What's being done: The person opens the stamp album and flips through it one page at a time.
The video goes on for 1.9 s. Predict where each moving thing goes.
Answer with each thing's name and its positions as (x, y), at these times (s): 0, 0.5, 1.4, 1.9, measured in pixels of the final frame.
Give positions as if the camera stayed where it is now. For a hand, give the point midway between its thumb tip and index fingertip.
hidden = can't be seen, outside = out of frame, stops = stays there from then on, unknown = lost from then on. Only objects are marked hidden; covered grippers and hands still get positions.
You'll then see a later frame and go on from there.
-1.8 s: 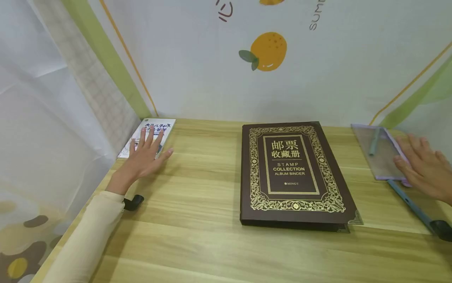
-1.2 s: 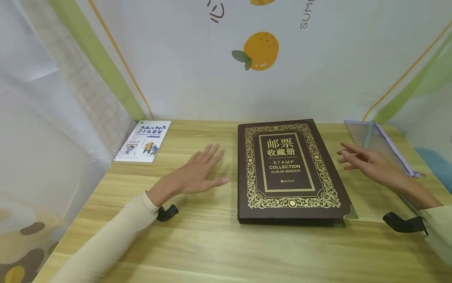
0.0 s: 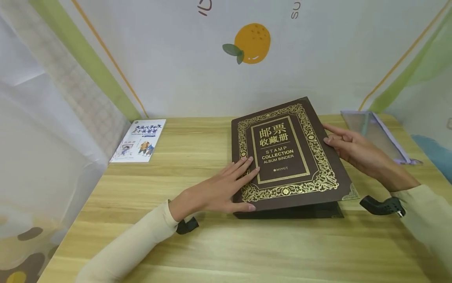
brown stamp album binder: (286, 160) (282, 154) (271, 159) (264, 162)
left hand: (257, 188) (248, 186) (272, 125) (262, 119)
right hand: (326, 132) (312, 110) (270, 88) (263, 92)

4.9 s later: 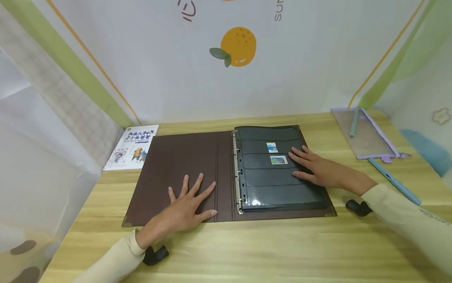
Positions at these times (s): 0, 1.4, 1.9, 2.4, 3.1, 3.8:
black album page with blue landscape stamps: (276, 166) (277, 164) (276, 165) (275, 155) (258, 146) (234, 138)
right hand: (293, 165) (301, 128) (309, 147) (305, 128) (272, 106) (245, 108)

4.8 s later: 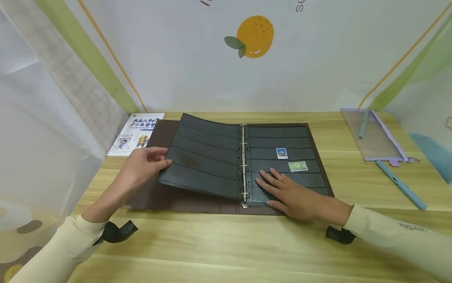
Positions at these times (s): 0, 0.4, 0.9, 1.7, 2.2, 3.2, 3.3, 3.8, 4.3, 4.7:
black album page with blue landscape stamps: (205, 157) (206, 163) stops
black album page with blue and green stamps: (283, 163) (283, 163) (283, 163) (283, 163) (285, 164) (286, 159) (286, 159) (287, 162) (290, 155) (289, 145)
left hand: (170, 157) (173, 181) (180, 182) unknown
right hand: (262, 192) (263, 192) (264, 188) (298, 138) (306, 130) (309, 121) (311, 123) (322, 150) (322, 137) (318, 122)

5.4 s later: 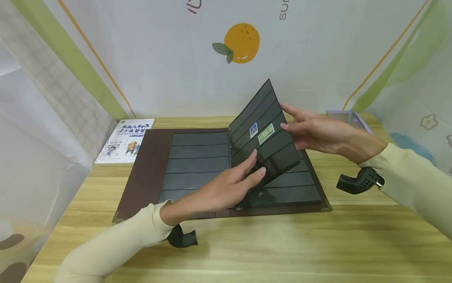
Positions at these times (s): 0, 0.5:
black album page with blue and green stamps: (262, 141) (237, 141)
left hand: (260, 158) (255, 150)
right hand: (279, 112) (239, 109)

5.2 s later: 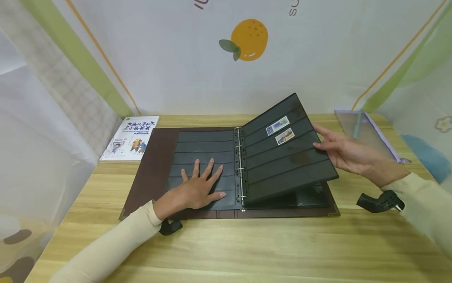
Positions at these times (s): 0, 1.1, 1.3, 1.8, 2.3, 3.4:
black album page with two wide stamps: (284, 153) (261, 142) (253, 140) (226, 141) (201, 159) (203, 167)
left hand: (223, 180) (262, 141) (263, 136) (223, 133) (168, 148) (205, 176)
right hand: (316, 133) (275, 111) (261, 110) (245, 165) (252, 192) (291, 147)

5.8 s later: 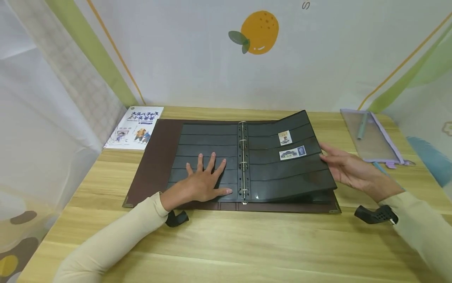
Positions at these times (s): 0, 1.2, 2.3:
black album page with figure and building stamps: (285, 158) hidden (255, 135)

